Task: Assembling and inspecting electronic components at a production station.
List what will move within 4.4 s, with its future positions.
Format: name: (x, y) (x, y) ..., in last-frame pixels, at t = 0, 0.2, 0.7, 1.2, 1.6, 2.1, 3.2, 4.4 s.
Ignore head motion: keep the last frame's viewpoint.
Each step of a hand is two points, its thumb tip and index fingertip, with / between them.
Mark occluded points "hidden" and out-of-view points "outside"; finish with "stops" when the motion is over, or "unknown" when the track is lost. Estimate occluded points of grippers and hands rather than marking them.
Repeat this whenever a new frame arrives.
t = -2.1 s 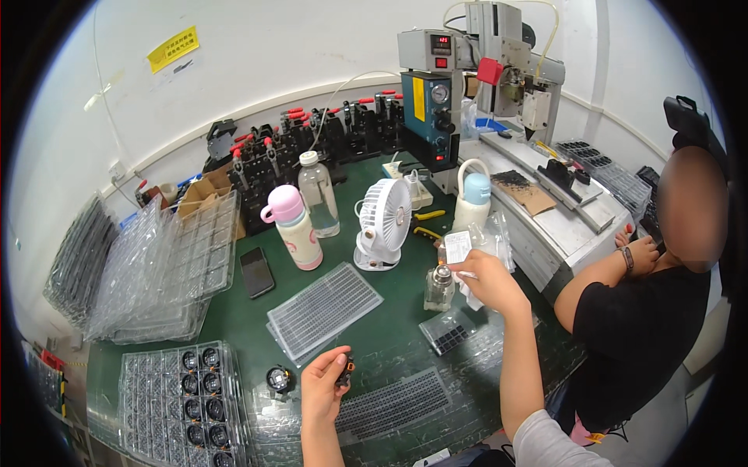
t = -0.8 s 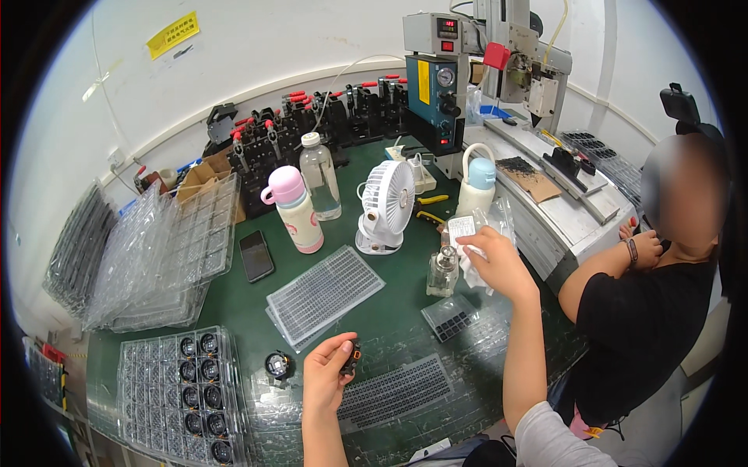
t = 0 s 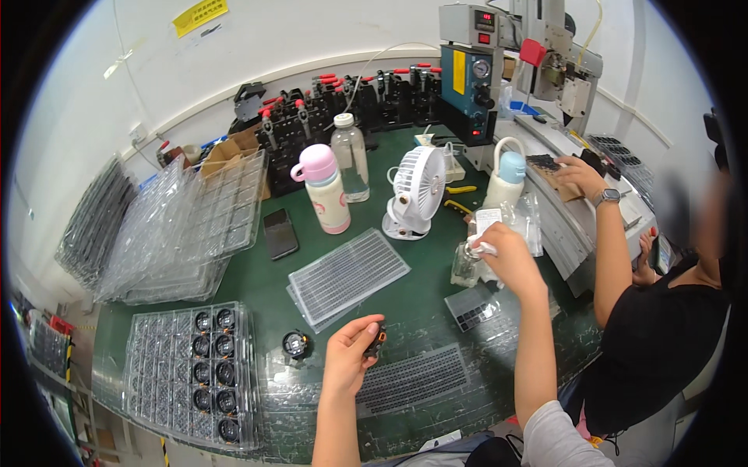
round black component with orange tab: (375, 341) (376, 338) (375, 349) (363, 342) (306, 343) (246, 339) (346, 356) hidden
large white wiping cloth: (487, 259) (485, 245) (386, 334) (394, 333) (353, 348) (388, 261) (409, 299) (409, 299)
left hand: (373, 324)/(380, 317) (372, 322)/(380, 315) (373, 327)/(380, 319) (359, 325)/(368, 315) (355, 328)/(362, 316) (233, 329)/(234, 319) (342, 343)/(348, 334) (303, 344)/(282, 332)
right hand: (484, 254)/(479, 243) (486, 255)/(484, 240) (403, 338)/(384, 326) (405, 330)/(388, 321) (379, 356)/(357, 347) (408, 308)/(400, 275) (349, 386)/(344, 330) (405, 300)/(397, 288)

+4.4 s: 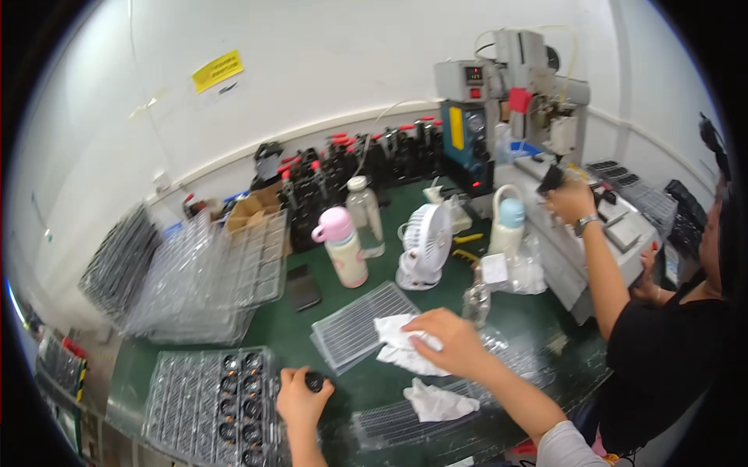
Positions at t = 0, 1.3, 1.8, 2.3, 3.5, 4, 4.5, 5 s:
small crumpled white cloth: (439, 403) (439, 403) (439, 403) (435, 400) (410, 366) stops
left hand: (327, 383)/(307, 373) (325, 387)/(281, 357) (340, 389)/(299, 358) (392, 424)/(388, 382) (395, 426)/(394, 404) (393, 422)/(391, 402) (391, 413)/(388, 400) (388, 417)/(380, 408)

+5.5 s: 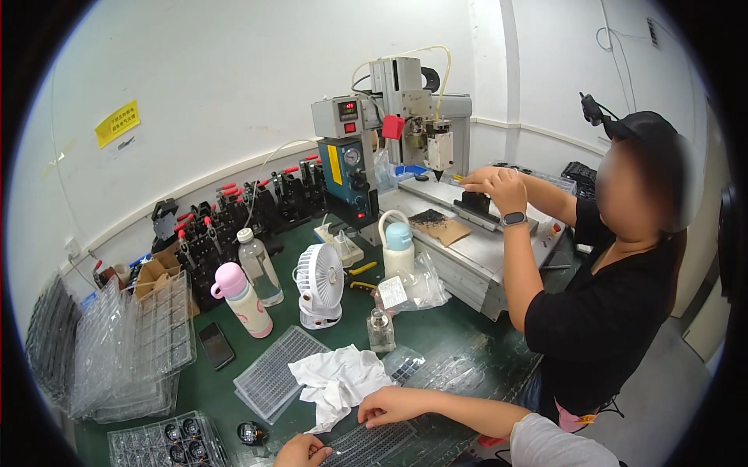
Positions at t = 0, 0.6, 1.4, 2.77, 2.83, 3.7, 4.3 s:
round black component with orange tab: hidden hidden (455, 370) (342, 404) stops
left hand: (329, 450)/(318, 448) (326, 449)/(316, 446) (443, 388)/(435, 378) (335, 396)/(339, 385) (336, 396)/(341, 386) (342, 399)/(346, 389) (343, 399)/(347, 389)
right hand: (370, 427)/(364, 421) (364, 423)/(361, 414) (350, 423)/(349, 418) (363, 402)/(358, 399) (363, 403)/(358, 400) unknown

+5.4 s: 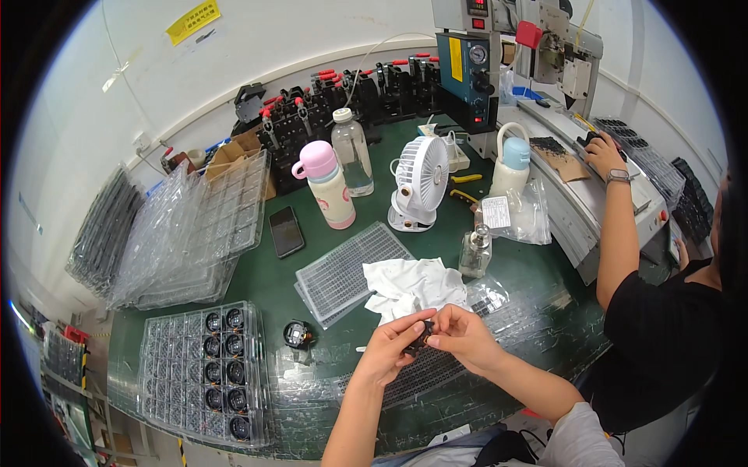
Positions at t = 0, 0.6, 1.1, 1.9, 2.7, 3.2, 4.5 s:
round black component with orange tab: (420, 336) (417, 341) (366, 323) (395, 324) (427, 347) stops
left hand: (420, 322)/(431, 312) (416, 328)/(434, 315) (367, 309)/(377, 294) (384, 321)/(406, 311) (407, 315)/(453, 351) unknown
right hand: (430, 341)/(441, 330) (431, 343)/(449, 333) (419, 344)/(429, 341) (429, 337)/(434, 323) (432, 347)/(432, 324) (431, 346)/(432, 329) (437, 347)/(440, 318)

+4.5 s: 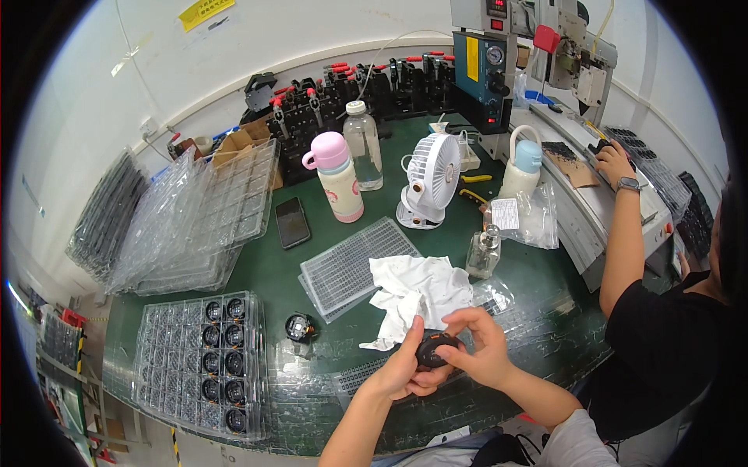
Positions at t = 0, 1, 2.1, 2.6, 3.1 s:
round black component with orange tab: (436, 349) (348, 305) hidden (362, 307) (364, 306)
large white wiping cloth: (421, 286) (421, 279) (520, 267) stops
left hand: (409, 314)/(458, 353) (338, 292)/(352, 294) unknown
right hand: (442, 347)/(447, 318) (440, 259)/(437, 257) (507, 246)/(502, 230) (517, 247)/(508, 236) (518, 247)/(507, 236)

